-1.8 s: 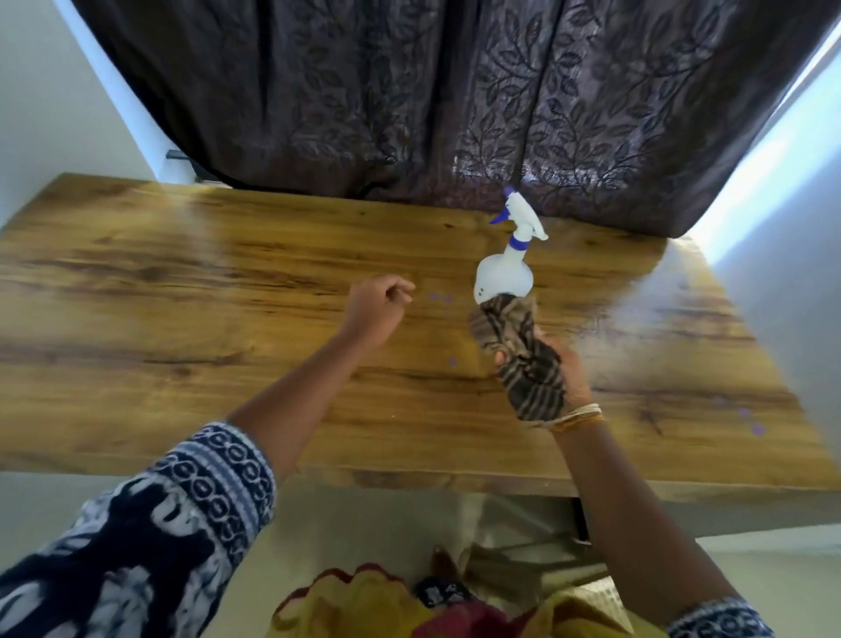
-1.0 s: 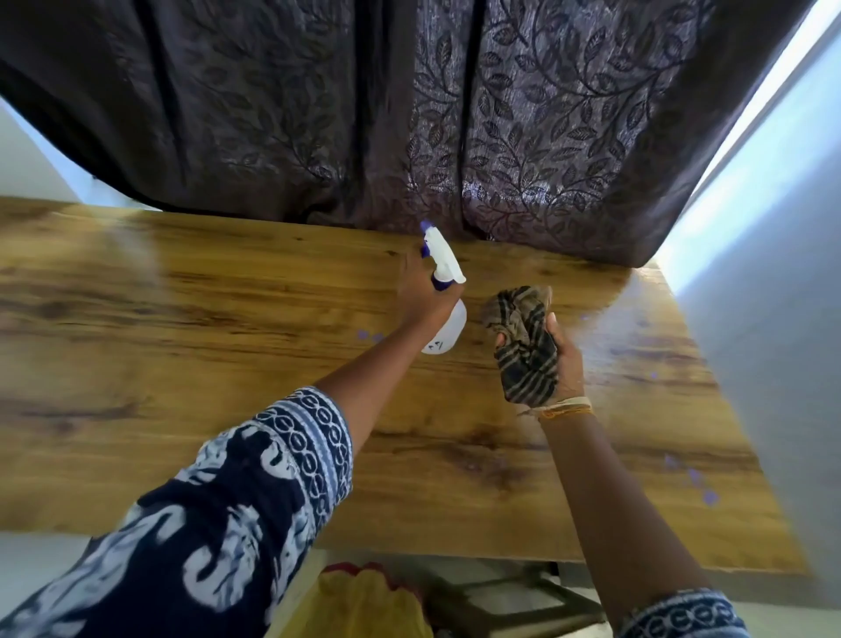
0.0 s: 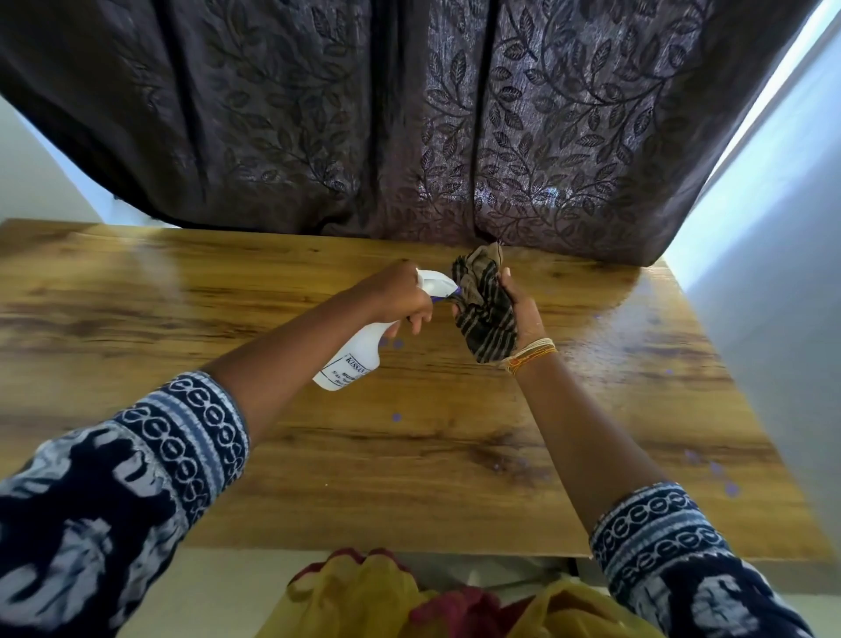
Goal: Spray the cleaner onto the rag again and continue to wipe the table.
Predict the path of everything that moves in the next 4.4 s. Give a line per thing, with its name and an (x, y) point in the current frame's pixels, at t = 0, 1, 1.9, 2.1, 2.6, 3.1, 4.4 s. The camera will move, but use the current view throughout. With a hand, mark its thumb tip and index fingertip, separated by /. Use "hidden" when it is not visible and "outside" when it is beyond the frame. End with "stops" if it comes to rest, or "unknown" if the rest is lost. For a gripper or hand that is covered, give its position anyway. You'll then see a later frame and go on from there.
white spray bottle with blue trigger: (368, 338) (364, 340) (316, 312) (257, 296) (157, 293) (145, 304) (143, 305)
brown and black checked rag: (484, 304) (478, 303) (449, 303) (391, 292) (294, 287) (303, 299) (424, 297)
left hand: (421, 318)/(423, 314) (417, 316)/(418, 294) (323, 284)/(334, 267) (265, 265)/(273, 249) (170, 262)/(182, 251) (164, 282)/(141, 276) (335, 377)/(332, 347)
right hand: (498, 268)/(460, 275) (490, 268)/(455, 278) (453, 269)/(424, 277) (395, 258)/(367, 265) (297, 254)/(278, 262) (307, 266)/(289, 275) (423, 315)/(422, 293)

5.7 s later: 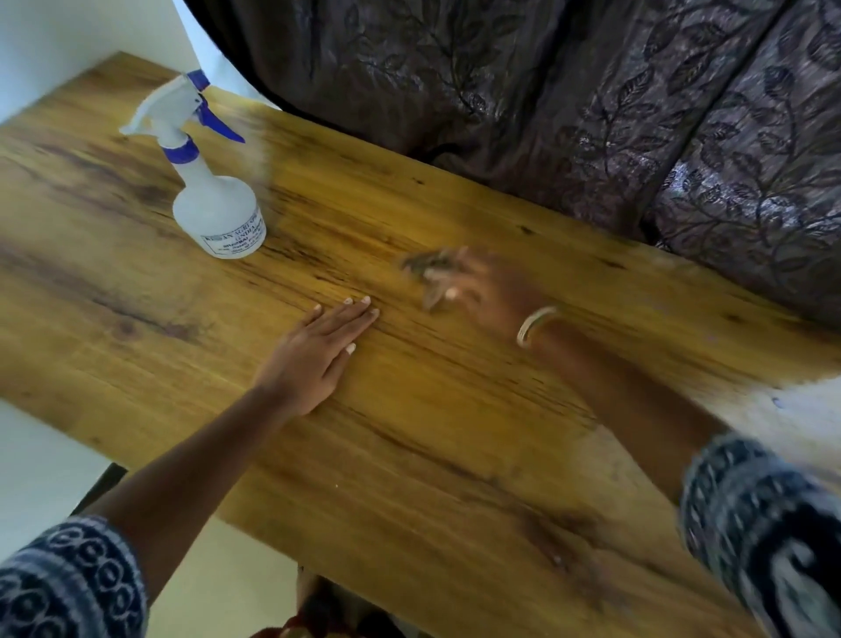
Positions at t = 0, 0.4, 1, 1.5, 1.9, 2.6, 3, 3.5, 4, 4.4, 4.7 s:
brown and black checked rag: (434, 274) (406, 307) (415, 341) (649, 513) (467, 428) (591, 338) (649, 309) (813, 350) (658, 261) (646, 281) outside
left hand: (350, 347)/(372, 311) (349, 337)/(368, 305) (284, 406)/(303, 364) (295, 420)/(303, 375) (293, 435)/(304, 388) (443, 358)/(444, 321) (496, 314)/(485, 278) (518, 312)/(520, 271) (521, 308)/(527, 273) (583, 337)/(582, 306) (640, 351)/(643, 313)
right hand: (465, 274)/(445, 255) (408, 365)/(388, 342) (381, 393)/(385, 355) (603, 518)/(638, 496) (453, 466)/(462, 423) (593, 367)/(605, 335) (596, 316)/(608, 295) (779, 347)/(797, 346) (669, 287)/(672, 261) (636, 313)/(638, 288) outside

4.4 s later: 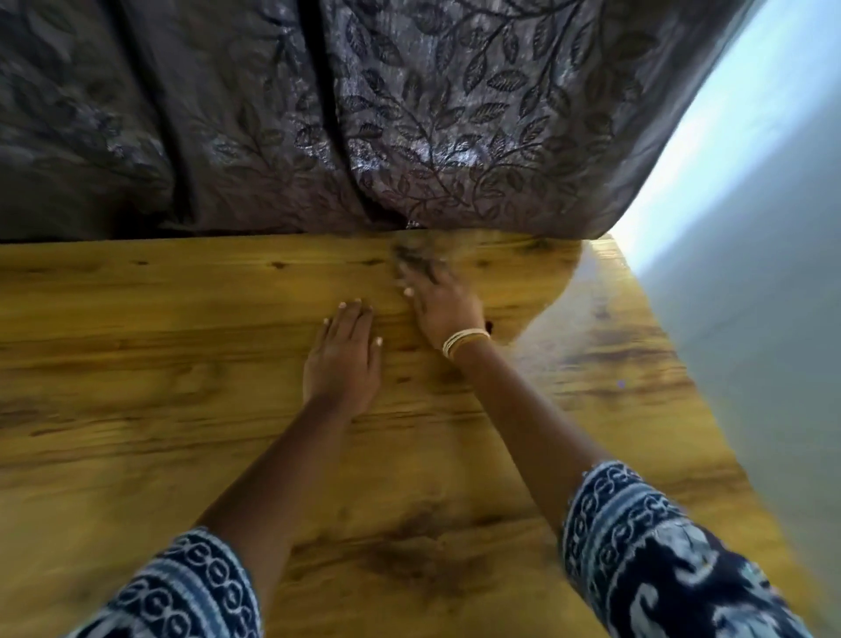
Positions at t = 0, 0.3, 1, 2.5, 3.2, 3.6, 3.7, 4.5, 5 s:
brown and black checked rag: (415, 260) (596, 247) (595, 231) (462, 331) (545, 429) (743, 487) (745, 492) (655, 455) (544, 410)
left hand: (378, 338)/(370, 308) (432, 326)/(424, 290) (429, 326)/(422, 290) (409, 374)/(411, 341) (401, 478)/(410, 432) (373, 539)/(386, 483) (370, 539)/(383, 483) (279, 531)/(294, 482) (277, 530)/(296, 481)
right hand: (419, 292)/(414, 268) (586, 258)/(591, 240) (587, 243)/(586, 229) (468, 372)/(459, 343) (493, 469)/(512, 434) (724, 517)/(729, 482) (706, 513)/(730, 489) (588, 449)/(614, 430) (569, 460)/(569, 416)

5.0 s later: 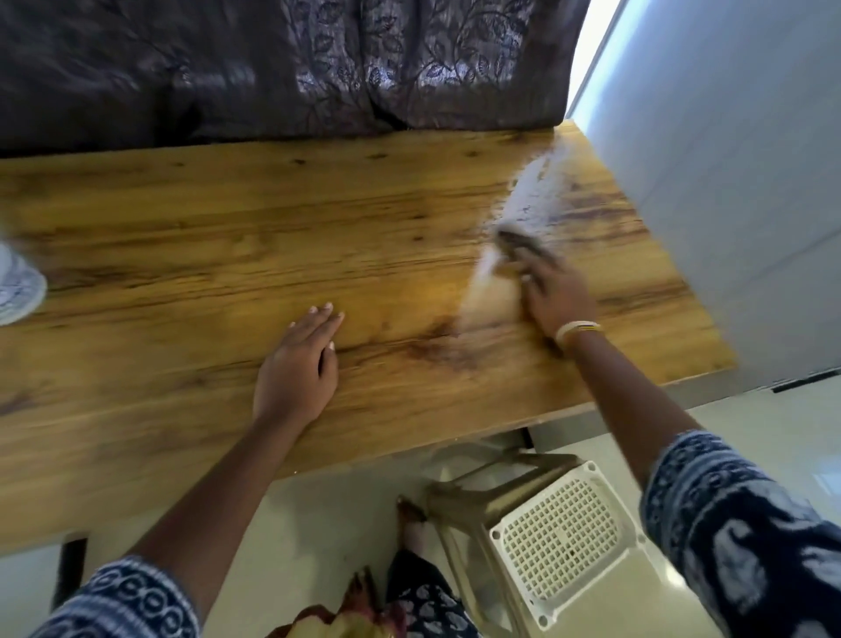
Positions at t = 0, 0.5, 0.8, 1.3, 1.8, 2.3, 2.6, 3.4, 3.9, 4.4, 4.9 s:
brown and black checked rag: (520, 250) (385, 268) (230, 360) (595, 322) (688, 316) (461, 338) (260, 374) outside outside outside outside
left hand: (325, 347)/(334, 315) (283, 386)/(294, 353) (190, 444)/(200, 398) (335, 442)/(351, 397) (373, 421)/(386, 382) (298, 445)/(298, 408) outside outside outside outside outside
right hand: (542, 280)/(540, 256) (369, 307)/(381, 274) (263, 406)/(247, 375) (595, 353)/(593, 325) (651, 332)/(668, 313) (432, 370)/(453, 339) (215, 424)/(240, 379) outside outside outside outside

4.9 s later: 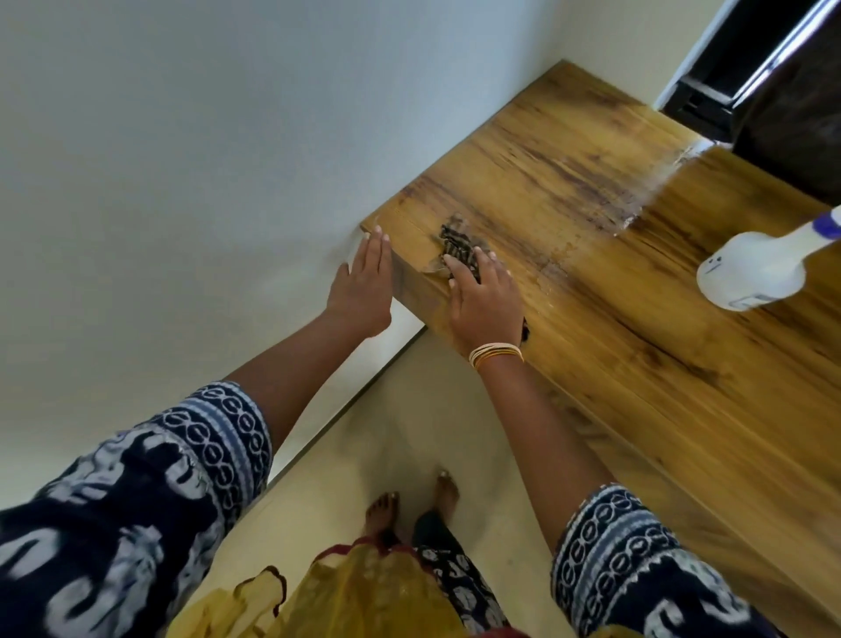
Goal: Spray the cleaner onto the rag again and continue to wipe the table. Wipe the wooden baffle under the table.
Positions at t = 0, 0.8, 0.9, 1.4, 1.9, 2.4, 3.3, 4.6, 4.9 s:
brown and black checked rag: (459, 253) (713, 423) (764, 451) outside outside outside outside (432, 387) (395, 364)
left hand: (373, 302)/(378, 237) (644, 497)/(655, 432) (698, 530)/(713, 465) outside outside outside outside (414, 354)/(406, 348) (384, 329)/(376, 324)
right hand: (462, 286)/(457, 265) (709, 465)/(699, 430) (768, 505)/(758, 466) outside outside outside outside (442, 401)/(438, 381) (402, 371)/(398, 357)

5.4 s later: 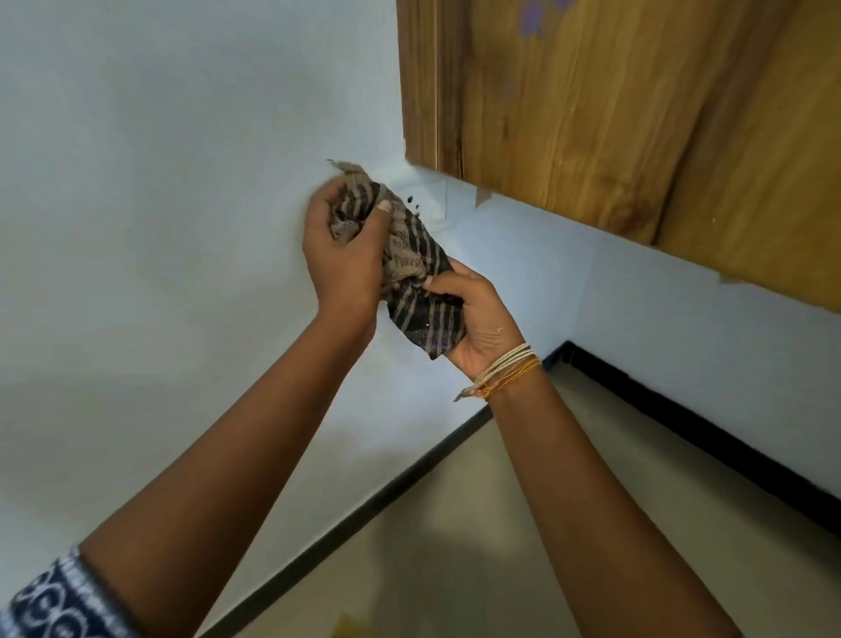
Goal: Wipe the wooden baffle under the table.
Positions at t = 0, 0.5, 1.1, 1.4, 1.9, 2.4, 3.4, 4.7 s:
brown and black checked rag: (401, 260) (411, 214) (467, 12) (598, 50) (512, 175) (458, 139) (658, 192) outside
left hand: (384, 210)/(355, 188) (378, 120)/(338, 66) (339, 36)/outside (453, 176)/(417, 100) (491, 222)/(430, 144) (463, 252)/(425, 173) (516, 288)/(493, 186) (618, 350)/(642, 229)
right hand: (418, 291)/(404, 262) (418, 241)/(434, 155) (484, 67)/outside outside (499, 122)/(449, 80) (467, 106)/(420, 94) (755, 153)/(649, 119) outside

